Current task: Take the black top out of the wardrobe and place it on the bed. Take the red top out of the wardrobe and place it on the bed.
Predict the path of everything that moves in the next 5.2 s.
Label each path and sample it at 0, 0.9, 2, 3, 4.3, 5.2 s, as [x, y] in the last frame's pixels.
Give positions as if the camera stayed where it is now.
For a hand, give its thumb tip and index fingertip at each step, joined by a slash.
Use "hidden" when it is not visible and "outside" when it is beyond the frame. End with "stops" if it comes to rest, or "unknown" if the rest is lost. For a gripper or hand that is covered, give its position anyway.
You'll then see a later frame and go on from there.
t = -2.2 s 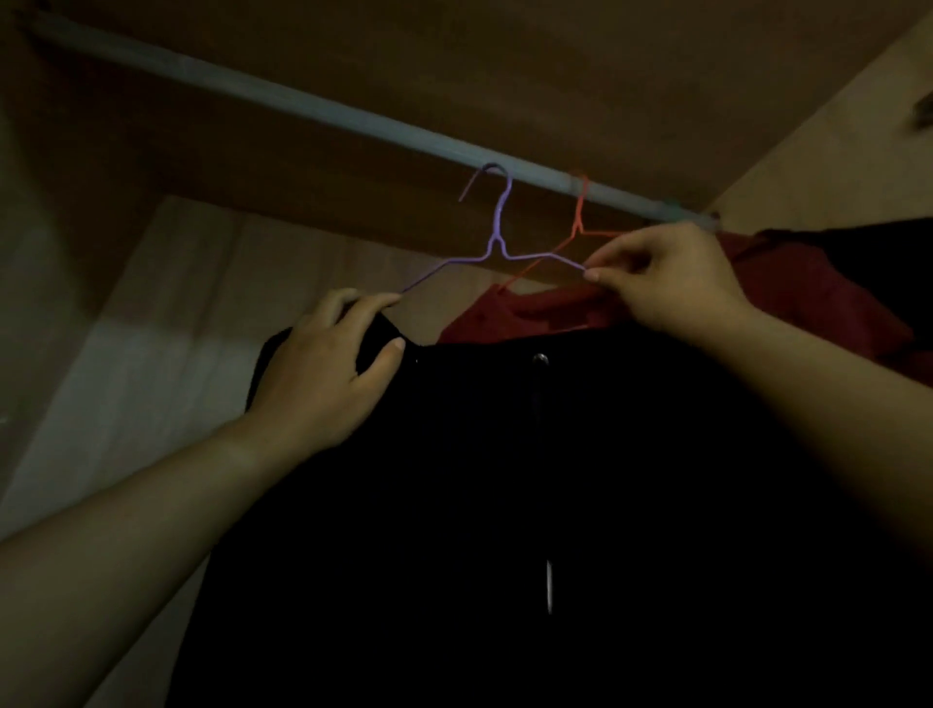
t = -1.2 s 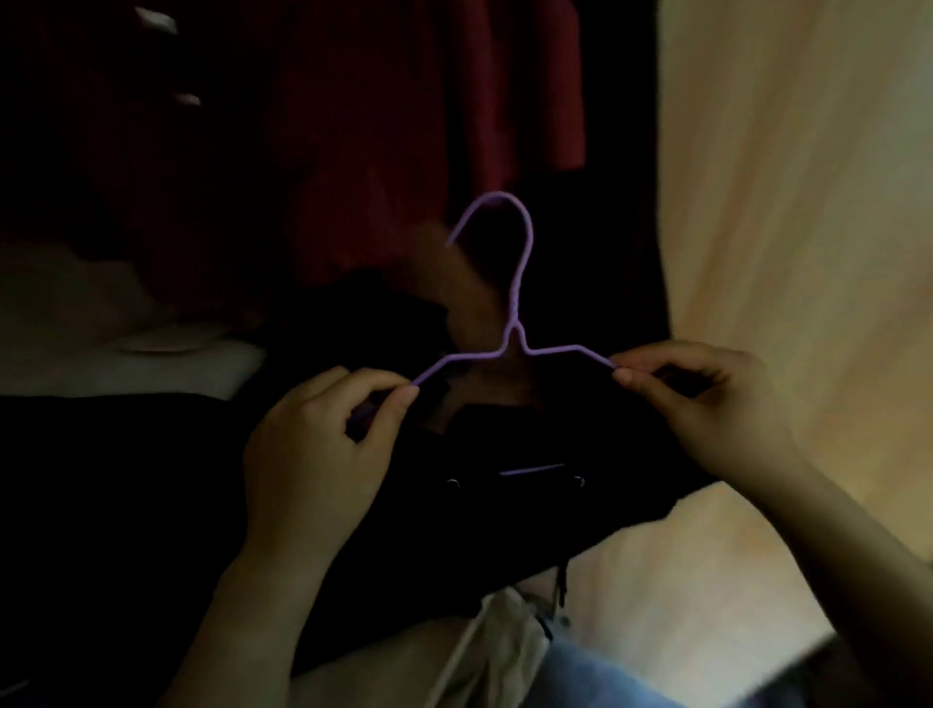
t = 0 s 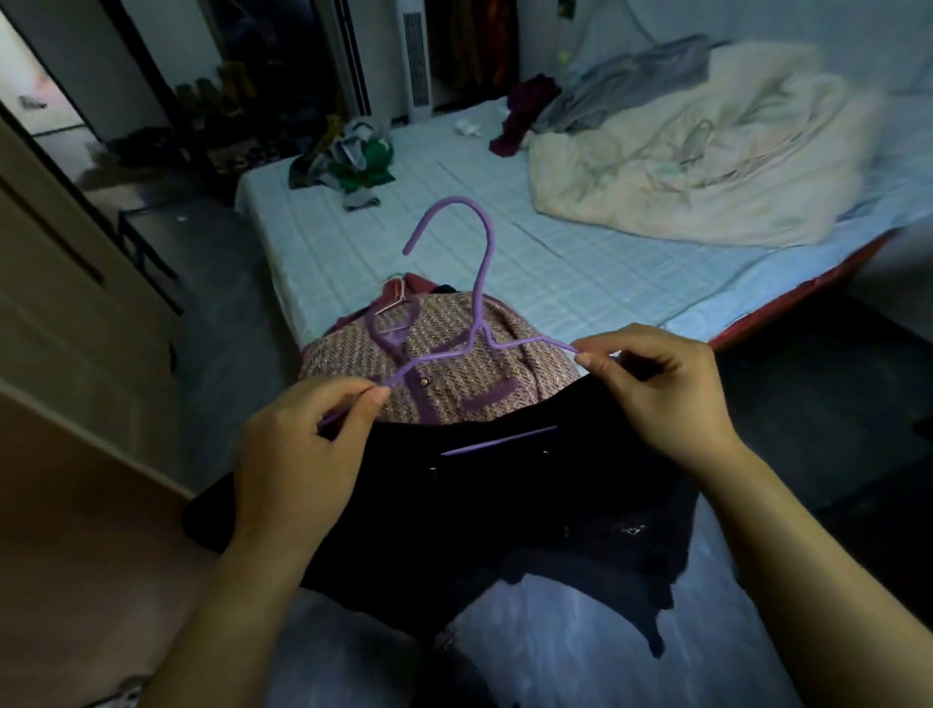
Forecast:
black drawstring garment on purple hanger: [474, 526] [414, 307] [306, 384] stops
left hand: [375, 392]/[378, 395] [374, 288]/[363, 288] [82, 691]/outside unknown
right hand: [578, 353]/[575, 346] [428, 275]/[432, 272] [116, 614]/[110, 606] unknown

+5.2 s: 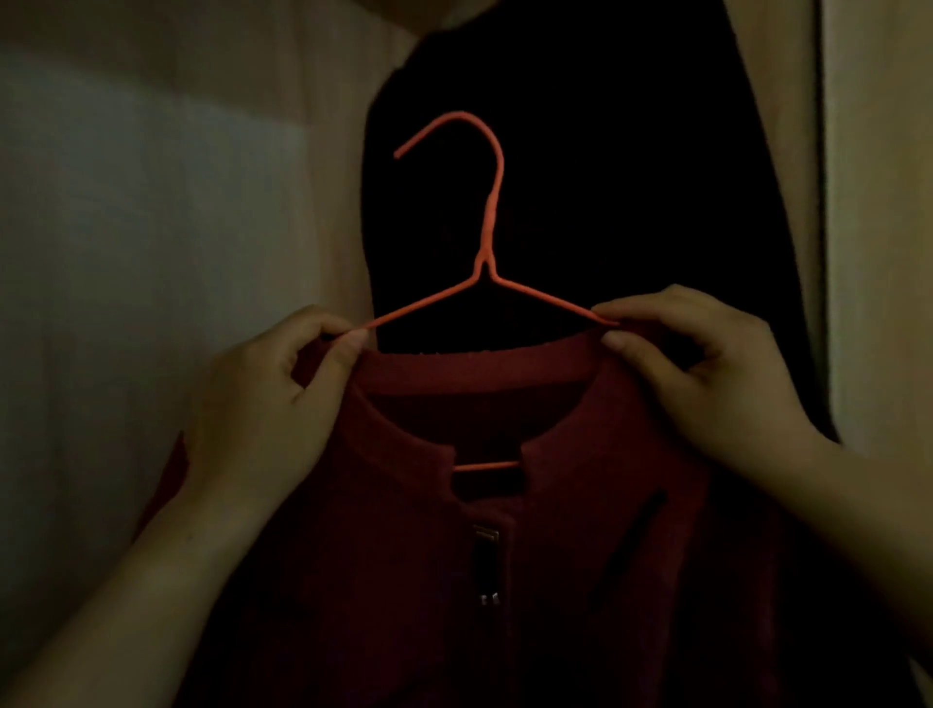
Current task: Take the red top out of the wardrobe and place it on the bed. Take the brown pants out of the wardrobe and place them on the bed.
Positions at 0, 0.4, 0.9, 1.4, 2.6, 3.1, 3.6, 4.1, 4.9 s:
red patterned top on orange hanger: [488, 569] outside hidden hidden hidden hidden hidden hidden hidden
dark brown pants on teal hanger: [612, 182] [612, 182] [612, 182] [612, 182] [612, 182] [612, 182] [612, 182] [612, 182] [547, 194]
left hand: [361, 324]/[364, 335] [603, 664]/[599, 651] unknown
right hand: [605, 328]/[594, 301] outside unknown

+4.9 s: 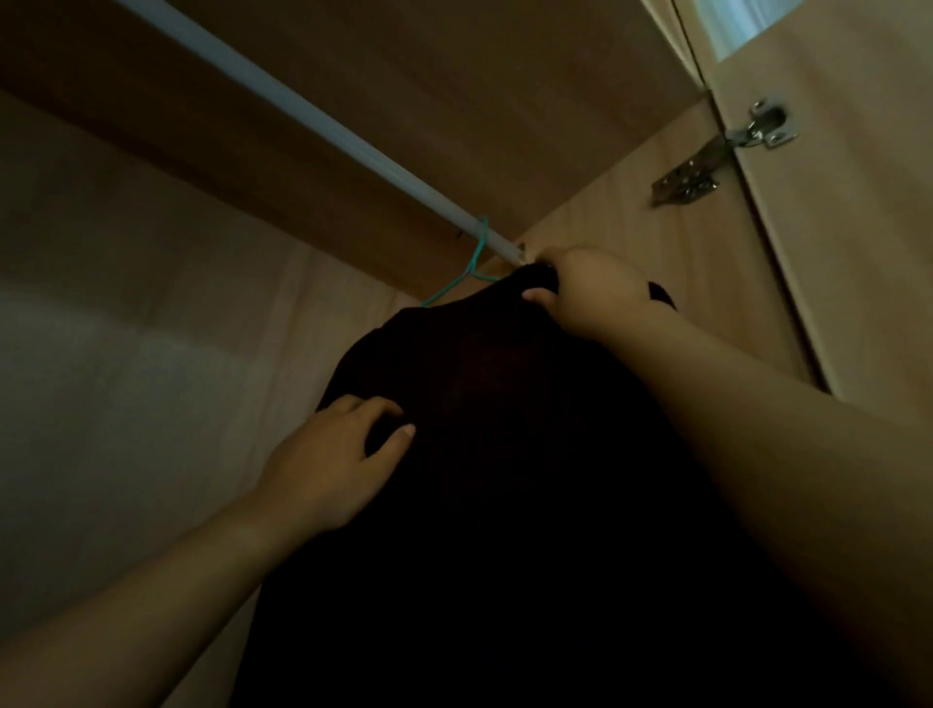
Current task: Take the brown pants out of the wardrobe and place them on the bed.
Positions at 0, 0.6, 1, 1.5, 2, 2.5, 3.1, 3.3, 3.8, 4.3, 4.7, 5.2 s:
dark brown pants on teal hanger: [503, 489] [447, 462] [347, 678] hidden hidden hidden hidden hidden hidden hidden hidden hidden
left hand: [413, 423]/[408, 407] [356, 387]/[360, 365] [300, 422]/[302, 367] outside unknown
right hand: [524, 289]/[541, 266] [533, 234]/[533, 222] [525, 407]/[520, 383] outside unknown

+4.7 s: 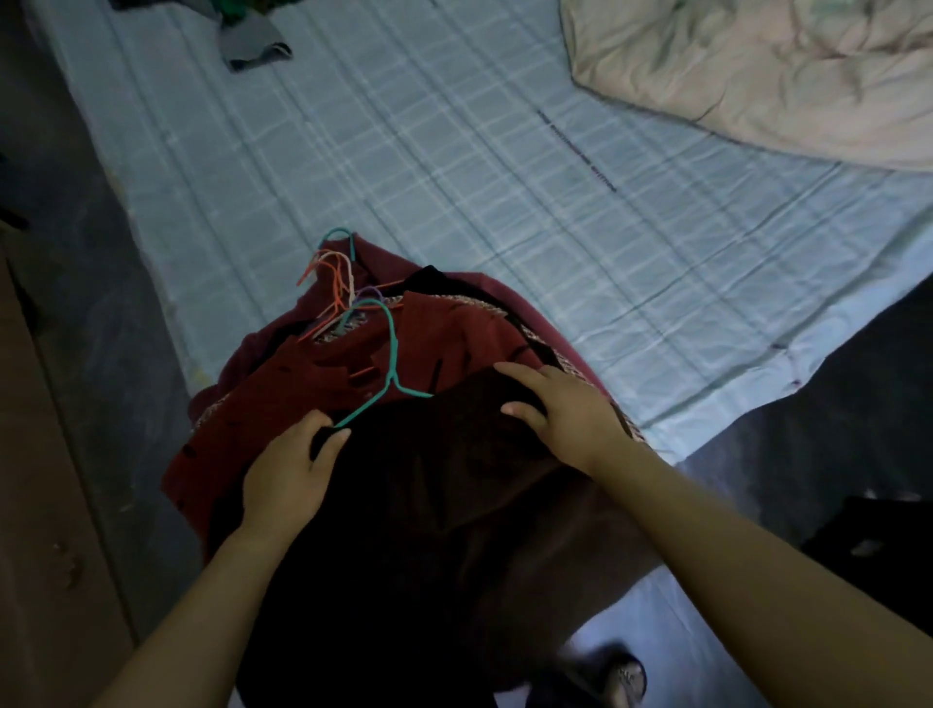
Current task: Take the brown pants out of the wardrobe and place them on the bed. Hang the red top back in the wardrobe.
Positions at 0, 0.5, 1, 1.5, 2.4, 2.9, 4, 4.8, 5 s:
red patterned top on orange hanger: [313, 394] [313, 394] [313, 394] [313, 394] [313, 394] [313, 394] [441, 455] outside outside
dark brown pants on teal hanger: [437, 547] [667, 592] outside outside [704, 201] stops
left hand: [342, 429]/[334, 440] outside/[885, 579] outside outside [866, 137]/[777, 166] [556, 313]/[510, 320] [314, 369]/[303, 367] outside outside
right hand: [501, 402]/[498, 361] outside outside outside [905, 84]/[824, 105] [590, 283]/[553, 272] [466, 312]/[454, 304] outside outside

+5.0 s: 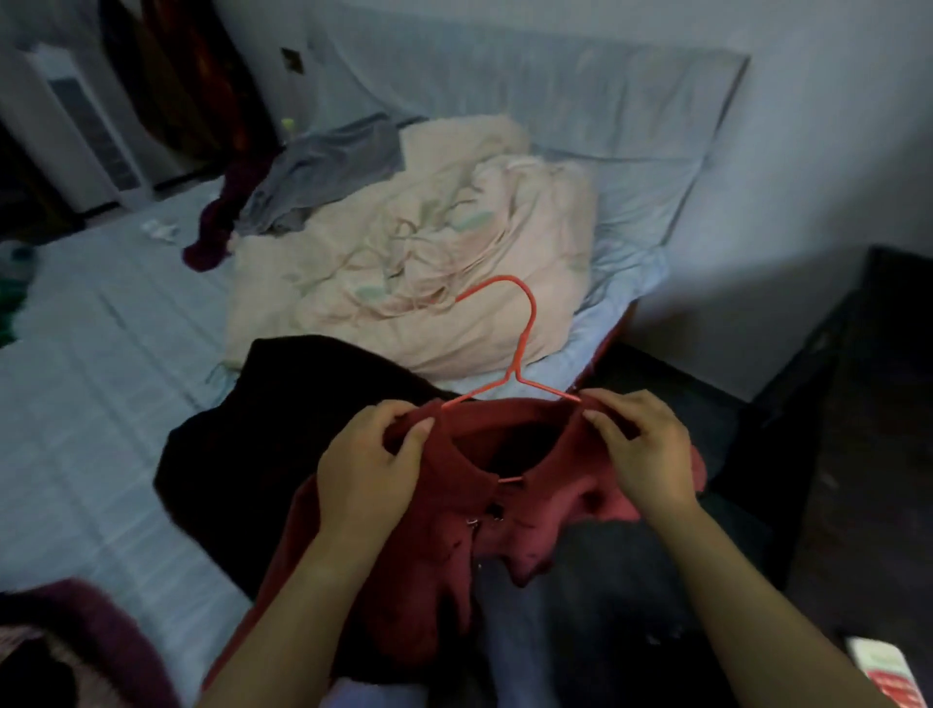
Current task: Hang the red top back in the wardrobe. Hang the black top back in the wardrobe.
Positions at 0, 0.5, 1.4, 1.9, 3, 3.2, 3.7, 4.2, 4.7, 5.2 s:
black drawstring garment on purple hanger: [32, 679] [32, 679] [32, 679] [32, 679] [32, 679] [32, 679] outside outside outside [317, 683]
red patterned top on orange hanger: [459, 540] [539, 307] [529, 214] [508, 246] stops
left hand: [424, 419]/[419, 412] [523, 185]/[518, 185] [487, 156]/[468, 157] [422, 301]/[398, 321] outside outside outside outside outside outside
right hand: [587, 416]/[584, 393] [642, 190]/[642, 175] [511, 156]/[505, 145] [431, 281]/[417, 293] outside outside outside outside outside outside/[206, 703]

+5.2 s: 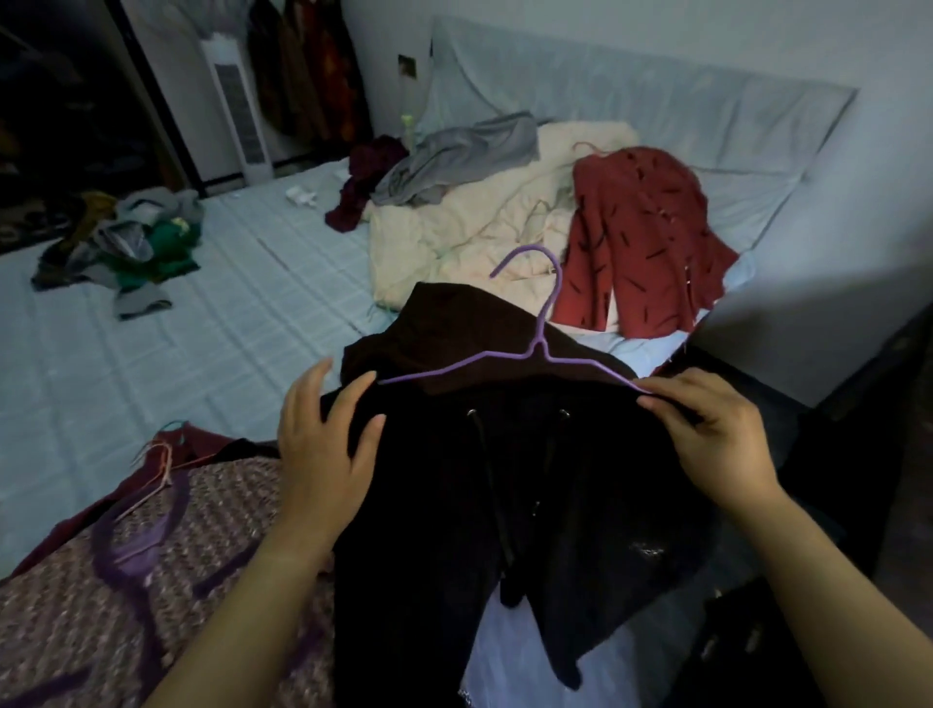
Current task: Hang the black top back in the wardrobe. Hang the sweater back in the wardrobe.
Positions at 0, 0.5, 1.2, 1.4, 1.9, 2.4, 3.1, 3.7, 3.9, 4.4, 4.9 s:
black drawstring garment on purple hanger: [503, 526] [517, 402] [476, 467] [501, 401] stops
purple-trimmed tweed sweater on pink hanger: [153, 584] [153, 584] [153, 584] [153, 584] [153, 584] [188, 588] [191, 599] [306, 612] [462, 594] [726, 441] [742, 256]
left hand: [376, 411]/[364, 375] [398, 288]/[403, 286] [377, 318]/[363, 321] [379, 339]/[360, 357] [232, 449]/[215, 477] [75, 528]/[70, 533] [103, 547]/[103, 545] [223, 506]/[222, 499] [402, 467]/[388, 459] [661, 351]/[637, 339] [668, 204]/[675, 199]
right hand: [643, 400]/[638, 381] [594, 226]/[588, 214] [451, 286]/[447, 277] [417, 324]/[411, 317] [283, 419]/[282, 419] [211, 478]/[221, 463] [205, 481]/[203, 470] [384, 481]/[371, 437] [538, 447]/[532, 411] [792, 349]/[797, 327] [830, 185]/[835, 170]

